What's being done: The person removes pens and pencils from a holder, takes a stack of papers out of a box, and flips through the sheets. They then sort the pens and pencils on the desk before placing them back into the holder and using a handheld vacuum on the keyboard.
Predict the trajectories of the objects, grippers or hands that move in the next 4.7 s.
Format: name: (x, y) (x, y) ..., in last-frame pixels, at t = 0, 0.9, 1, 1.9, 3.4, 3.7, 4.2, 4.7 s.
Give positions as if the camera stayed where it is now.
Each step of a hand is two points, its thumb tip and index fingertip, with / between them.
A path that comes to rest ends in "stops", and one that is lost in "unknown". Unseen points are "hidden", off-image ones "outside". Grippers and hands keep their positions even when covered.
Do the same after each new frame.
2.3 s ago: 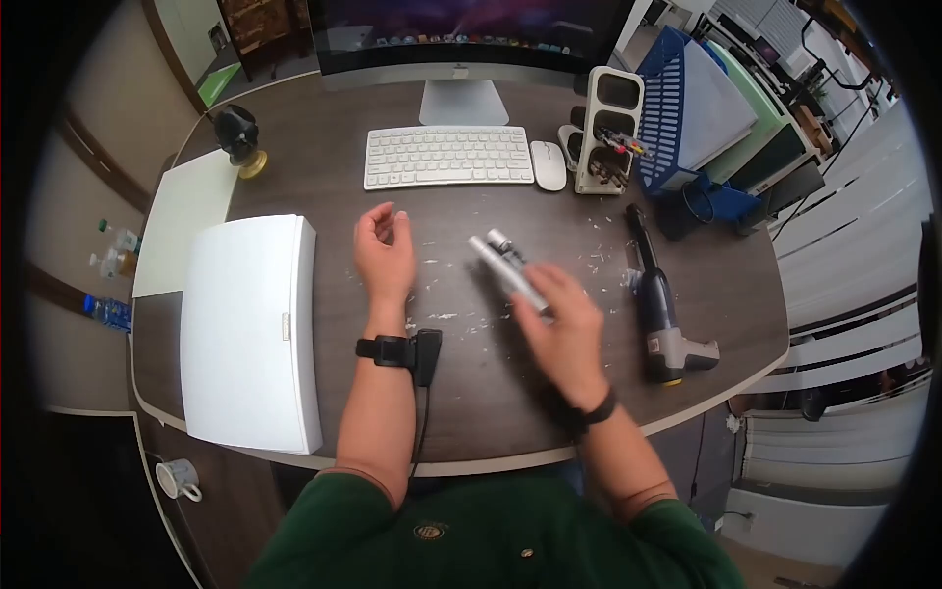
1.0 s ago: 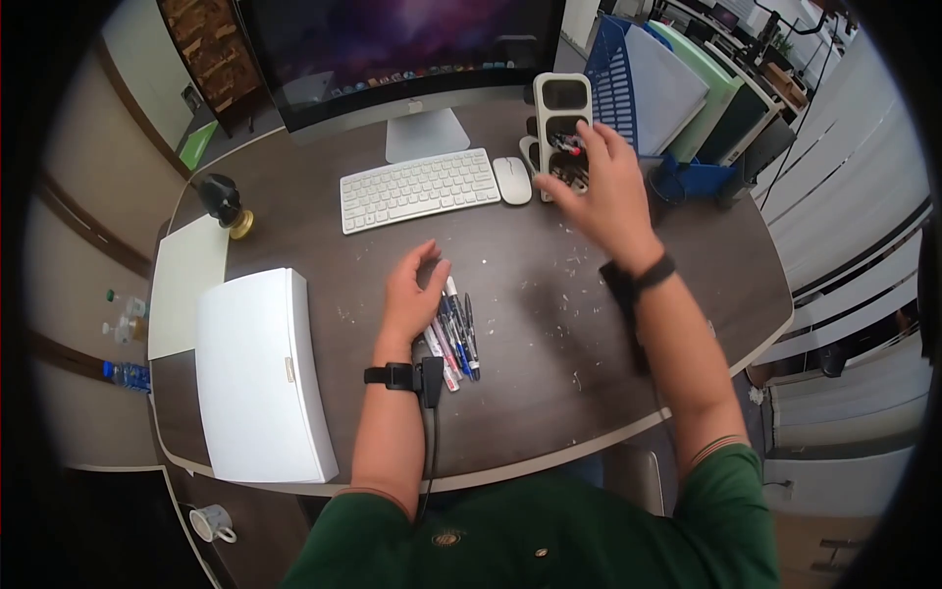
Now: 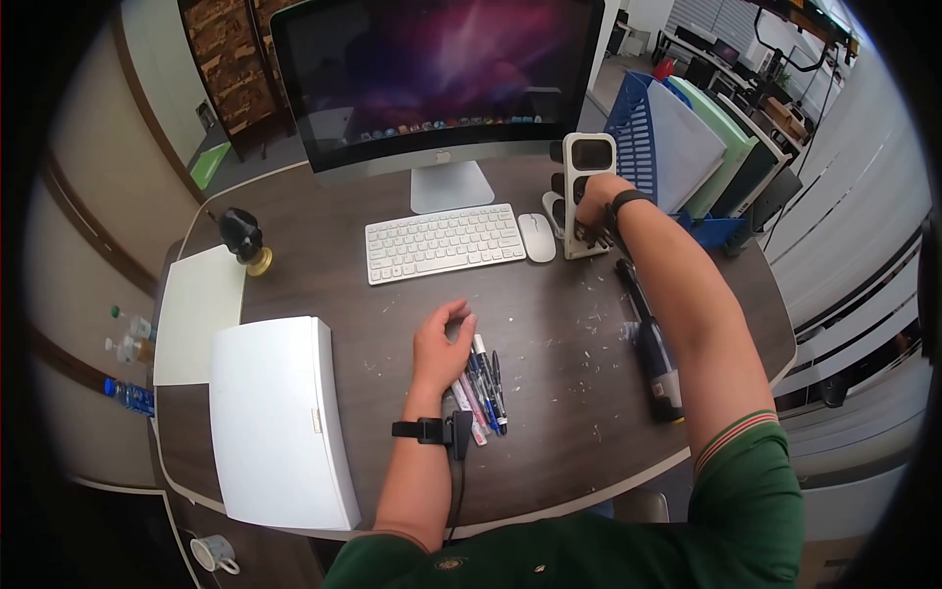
bunch of dark, red and yellow pens: hidden (601, 193) (603, 211) (474, 384) (489, 379) stops
right hand: (590, 213)/(592, 209) (625, 219)/(631, 212) (623, 242)/(630, 234) (481, 430)/(490, 388) (515, 433)/(516, 402) (555, 360)/(579, 316) (567, 233)/(585, 213) (569, 229)/(587, 219)

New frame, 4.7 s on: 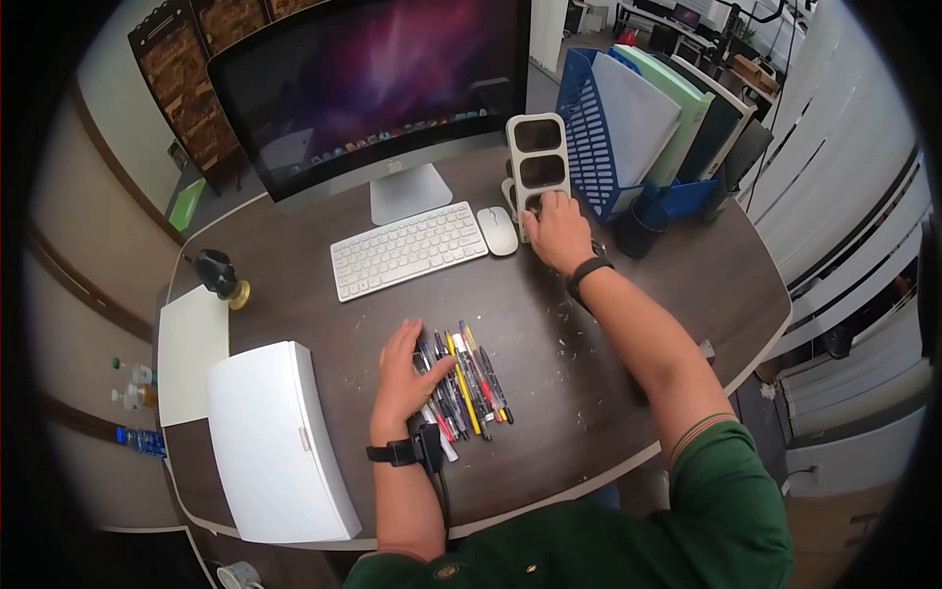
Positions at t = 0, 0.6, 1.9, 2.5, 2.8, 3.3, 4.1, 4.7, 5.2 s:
bunch of wooden pencils: hidden (545, 212) (545, 216) (543, 214) (546, 214) (530, 275) (435, 391) (454, 388) (462, 390)
left hand: (451, 362)/(418, 325) (446, 360)/(419, 322) (444, 357)/(420, 326) (443, 355)/(421, 326) (441, 356)/(420, 325) (424, 340)/(407, 318) (434, 346)/(409, 315) (462, 351)/(427, 312) (463, 372)/(441, 332)
right hand: (527, 218)/(544, 205) (530, 226)/(540, 212) (540, 227)/(543, 207) (543, 223)/(538, 209) (553, 220)/(544, 207) (564, 307)/(554, 280) (455, 439)/(441, 403) (473, 427)/(471, 385) (476, 444)/(474, 392)

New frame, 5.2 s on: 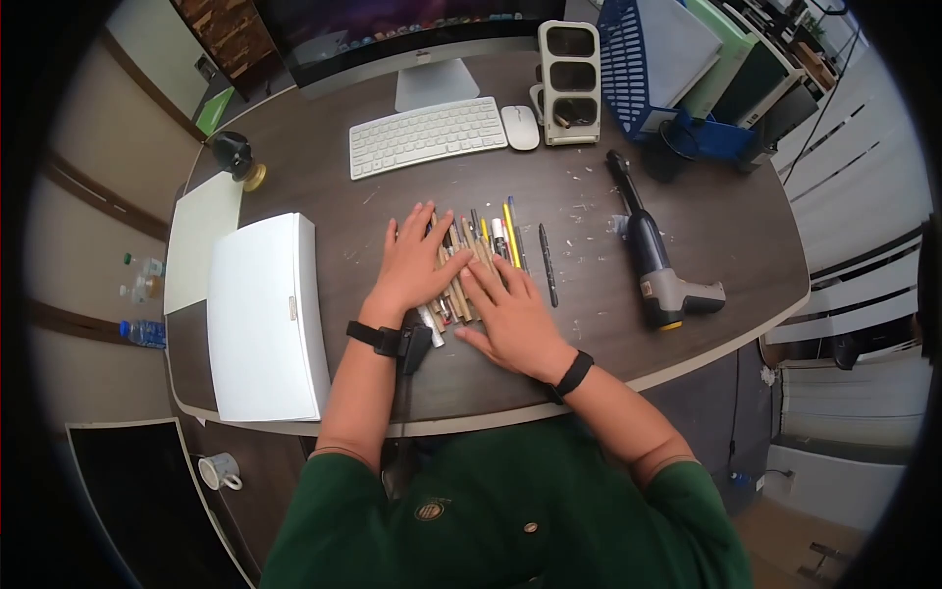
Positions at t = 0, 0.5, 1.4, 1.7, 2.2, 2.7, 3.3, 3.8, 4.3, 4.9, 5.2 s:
bunch of dark, red and yellow pens: (500, 246) (500, 246) (500, 246) (500, 246) (500, 246) (508, 252) (494, 257) (497, 255) (497, 274) stops
single pencil: hidden (571, 116) (568, 117) (573, 116) (481, 271) hidden hidden hidden hidden hidden hidden
left hand: (463, 255)/(447, 213) (468, 280)/(455, 219) (432, 270)/(398, 212) (440, 325)/(394, 236) (458, 345)/(427, 253) (464, 324)/(456, 259) (463, 306)/(445, 262) (463, 303)/(454, 248) (329, 289)/(292, 246) (297, 326)/(255, 316) (291, 319)/(274, 333)
right hand: (463, 331)/(469, 274) (546, 239)/(566, 211) (561, 130)/(572, 116) (582, 122)/(584, 118) (491, 320)/(488, 290) (496, 303)/(493, 253) (481, 327)/(470, 266) (482, 337)/(470, 272) (533, 315)/(548, 249) (464, 371)/(449, 313) (354, 410)/(322, 370)

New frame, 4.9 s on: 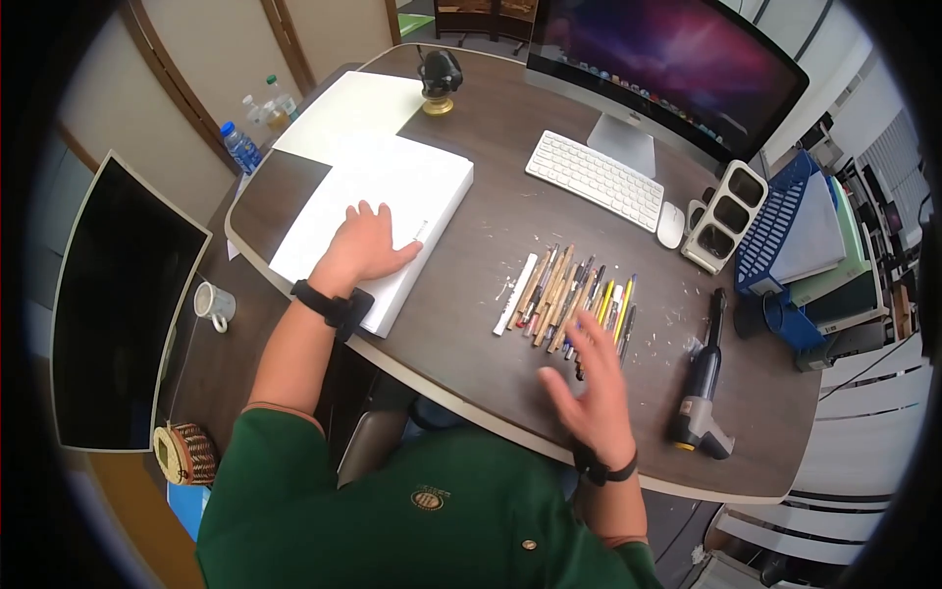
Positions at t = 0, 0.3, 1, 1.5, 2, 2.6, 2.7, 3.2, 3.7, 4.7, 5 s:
stack of printed papers: hidden hidden (358, 230) (358, 230) (361, 228) (363, 228) (361, 228) (362, 228) (362, 229) (351, 221) (348, 208)
left hand: (411, 247)/(377, 211) (415, 238)/(387, 237) (254, 154)/(268, 127) (260, 166)/(248, 161) (356, 226)/(338, 216) (348, 226)/(342, 220) (349, 228)/(347, 221) (345, 222)/(351, 219) (345, 220)/(343, 223) (328, 210)/(325, 201) (317, 200)/(305, 192)
right hand: (545, 377)/(570, 326) (430, 347)/(429, 297) (397, 325)/(390, 285) unknown

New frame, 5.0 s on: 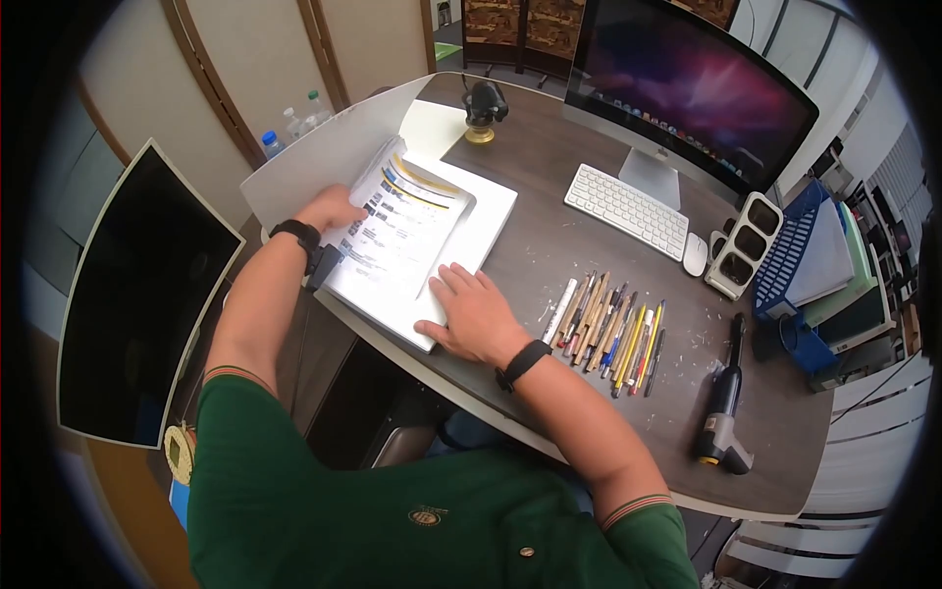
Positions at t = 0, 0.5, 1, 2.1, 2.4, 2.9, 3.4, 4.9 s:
stack of printed papers: (397, 225) (327, 183) (308, 131) (587, 320) (594, 346) (592, 328) (581, 320) (566, 302)
left hand: (364, 215)/(351, 207) (297, 174)/(289, 168) (239, 121)/(248, 114) (524, 314)/(529, 301) (548, 331)/(552, 325) (535, 298)/(554, 315) (520, 288)/(539, 309) (518, 271)/(544, 294)
right hand: (419, 322)/(438, 278) (414, 323)/(436, 279) (413, 323)/(434, 278) (667, 350)/(618, 319) (672, 359)/(628, 338) (661, 338)/(624, 319) (645, 332)/(619, 314) (612, 304)/(560, 288)

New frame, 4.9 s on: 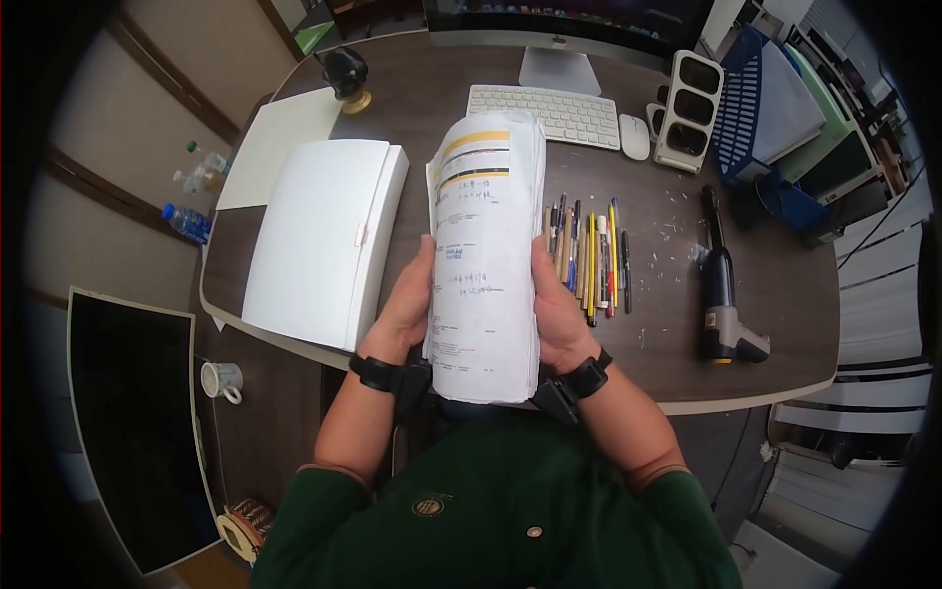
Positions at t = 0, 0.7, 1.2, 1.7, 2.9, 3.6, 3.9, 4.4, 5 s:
stack of printed papers: (484, 256) (491, 258) (498, 248) (506, 249) (530, 256) (588, 263) (597, 268) (582, 269) (577, 267)
left hand: (428, 236)/(470, 246) (426, 239)/(477, 252) (441, 245)/(459, 243) (435, 244)/(444, 239) (449, 254)/(420, 234) (475, 278)/(442, 233) (513, 364)/(518, 277) (465, 308)/(478, 282) (481, 347)/(476, 295)
right hand: (540, 237)/(475, 240) (541, 241)/(482, 240) (560, 236)/(510, 235) (584, 226)/(539, 227) (618, 240)/(585, 237) (717, 251)/(698, 266) (711, 268)/(704, 285) (702, 278)/(707, 271) (667, 296)/(692, 275)

